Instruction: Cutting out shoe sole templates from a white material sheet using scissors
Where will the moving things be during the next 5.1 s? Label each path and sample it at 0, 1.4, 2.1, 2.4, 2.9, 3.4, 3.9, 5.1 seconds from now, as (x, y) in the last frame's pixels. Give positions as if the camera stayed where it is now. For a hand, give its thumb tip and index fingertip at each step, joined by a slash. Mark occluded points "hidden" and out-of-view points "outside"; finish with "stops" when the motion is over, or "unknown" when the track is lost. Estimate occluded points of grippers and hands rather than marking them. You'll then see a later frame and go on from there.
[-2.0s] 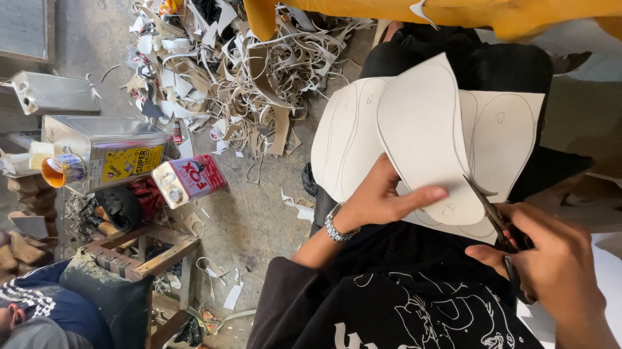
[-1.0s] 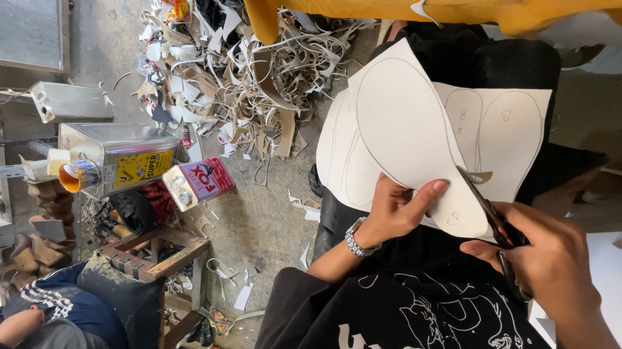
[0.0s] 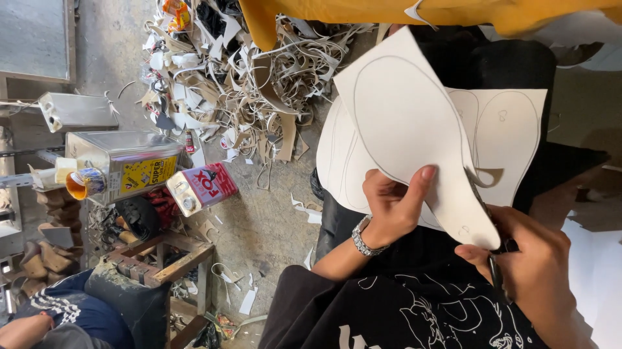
black-handled metal scissors: (491, 231) (481, 245) (477, 209) (481, 214) (486, 215) (484, 204) (487, 206) (498, 217)
white sole template piece: (413, 141) (430, 154) (420, 174) (427, 180) (434, 181) (438, 179) (435, 188) (435, 187)
left hand: (430, 166)/(404, 202) (419, 187)/(413, 206) (434, 198)/(418, 220) (442, 198)/(432, 220) (447, 201)/(441, 213) (446, 175)/(425, 196) (449, 186)/(414, 210) (451, 199)/(434, 216)
right hand: (460, 247)/(479, 223) (457, 279)/(464, 237) (484, 228)/(465, 221) (488, 232)/(471, 236) (494, 236)/(479, 242) (493, 227)/(470, 220) (494, 223)/(476, 224) (490, 221)/(490, 214)

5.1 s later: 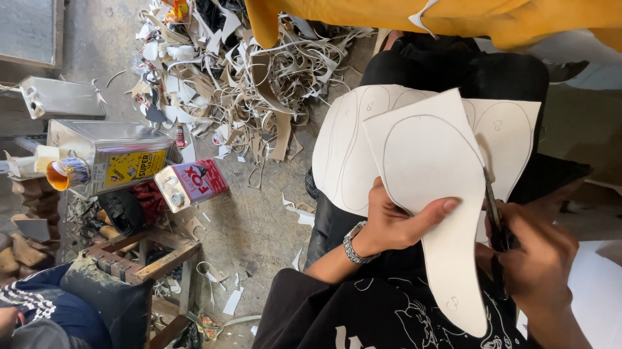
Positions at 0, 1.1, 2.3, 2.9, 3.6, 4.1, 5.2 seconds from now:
black-handled metal scissors: (495, 221) (495, 225) (500, 224) (496, 225) (504, 226) stops
white sole template piece: (439, 189) (437, 188) (440, 186) (441, 182) (445, 200) (444, 203) (426, 207)
left hand: (456, 201)/(437, 217) (450, 189)/(423, 208) (452, 203)/(423, 215) (445, 191)/(419, 213) (448, 204)/(433, 213) (443, 211)/(426, 217) (434, 214)/(418, 219)
right hand: (487, 225)/(487, 219) (461, 243)/(488, 207) (466, 241)/(491, 217) (463, 245)/(488, 218) (468, 250)/(495, 210) (469, 250)/(498, 215) (476, 259)/(505, 207)

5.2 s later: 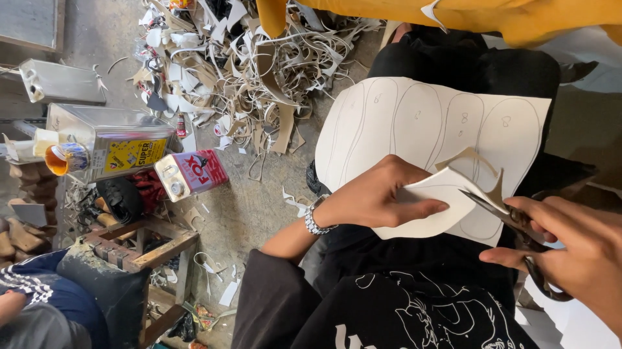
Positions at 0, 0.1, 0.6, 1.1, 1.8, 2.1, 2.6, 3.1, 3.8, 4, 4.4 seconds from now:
white sole template piece: (437, 202) (436, 201) (413, 213) (404, 207) (396, 203) (393, 195) (390, 191) (388, 183) (404, 159) (393, 157) (396, 156)
left hand: (445, 209)/(428, 213) (444, 208)/(424, 212) (397, 189)/(413, 191) (461, 195)/(471, 222) (453, 208)/(446, 192) (428, 195)/(450, 205) (428, 201)/(452, 206) (421, 200)/(450, 207) (445, 189)/(451, 177) (440, 184)/(444, 173) (442, 187)/(441, 171)
right hand: (483, 257)/(514, 206) (481, 250)/(512, 206) (477, 245)/(514, 226) (471, 240)/(495, 202) (476, 248)/(515, 227) (479, 251)/(520, 217) (480, 257)/(536, 241) (480, 250)/(528, 233) (478, 245)/(511, 219) (474, 241)/(505, 217) (471, 239)/(507, 220)

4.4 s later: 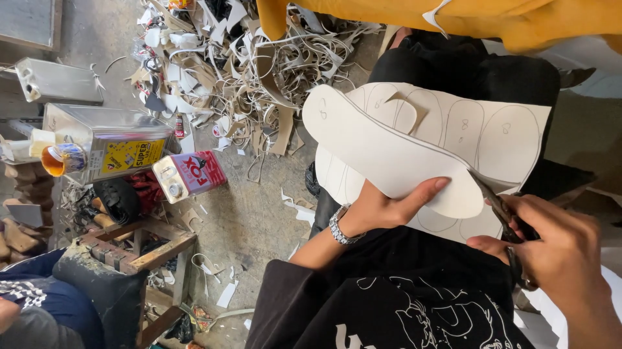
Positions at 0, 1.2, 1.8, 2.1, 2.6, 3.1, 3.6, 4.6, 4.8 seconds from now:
black-handled metal scissors: (505, 217) (503, 218) (496, 212) (497, 208) (495, 208) (493, 202) (494, 204) (487, 207) (484, 204)
white sole template piece: (394, 157) (411, 161) (407, 160) (409, 163) (416, 162) (424, 161) (427, 161) (436, 168) (435, 164)
left hand: (439, 188)/(438, 173) (452, 206)/(465, 176) (423, 171)/(392, 203) (426, 174)/(405, 202) (438, 179)/(400, 207) (444, 181)/(416, 208) (441, 183)/(416, 203) (443, 168)/(416, 199) (441, 166)/(414, 198)
right hand: (467, 240)/(503, 222) (466, 243)/(492, 211) (457, 235)/(485, 207) (458, 235)/(493, 211) (458, 238)/(490, 212) (458, 231)/(492, 209) (457, 231)/(494, 212) (450, 230)/(478, 204) (447, 227)/(479, 208)

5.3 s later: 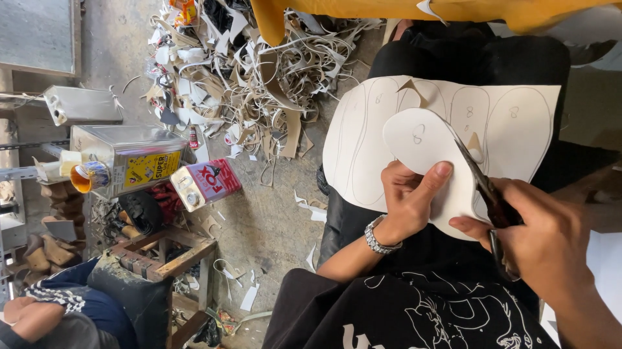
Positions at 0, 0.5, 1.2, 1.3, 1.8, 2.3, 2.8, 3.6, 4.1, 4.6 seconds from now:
black-handled metal scissors: (488, 196) (493, 194) (497, 188) (498, 187) (500, 184) (487, 180) (500, 172) (555, 155) (591, 159) (503, 171)
white sole template piece: (437, 163) (443, 168) (449, 169) (449, 167) (449, 160) (442, 159) (427, 151) (483, 161) outside outside
left hand: (446, 165)/(430, 193) (453, 171)/(438, 196) (459, 175)/(444, 198) (459, 175)/(439, 199) (451, 170)/(432, 194) (443, 166)/(422, 189) (417, 148)/(413, 166) (448, 138)/(468, 88) outside outside
right hand: (453, 220)/(486, 195) (454, 219)/(486, 191) (458, 220)/(500, 201) (458, 219)/(501, 200) (462, 213)/(490, 184) (457, 201)/(477, 175) (471, 186)/(477, 181) (533, 167)/(540, 180) (599, 154)/(566, 129) (498, 161)/(474, 147)

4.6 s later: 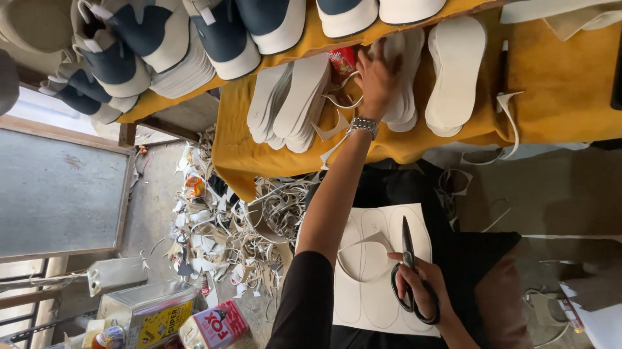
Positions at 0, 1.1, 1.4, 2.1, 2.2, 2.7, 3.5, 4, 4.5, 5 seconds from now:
black-handled metal scissors: (411, 270) (412, 260) (413, 258) (413, 257) (415, 259) (435, 258) outside (461, 340) (449, 335) (451, 332)
large white sheet with traced sole outlines: (374, 269) (374, 269) (374, 269) (374, 269) (374, 269) (361, 260) (374, 237) (377, 239) stops
long curled white offcut strip: (363, 258) (343, 260) (333, 254) (248, 248) hidden hidden hidden hidden hidden hidden
left hand: (403, 60)/(378, 41) (308, 258)/(311, 251) (289, 255)/(283, 238) (267, 268)/(268, 263) (321, 299)/(333, 297) (379, 306)/(388, 301) (410, 282)/(412, 292) (412, 282)/(417, 295) (410, 280)/(411, 274) (416, 285)/(425, 303)
right hand: (400, 264)/(386, 255) (415, 257)/(400, 235) (416, 255)/(400, 234) (418, 254)/(402, 233) (422, 258)/(406, 231) (454, 254)/(423, 226) outside (448, 336)/(449, 348) (440, 332)/outside (441, 331)/outside

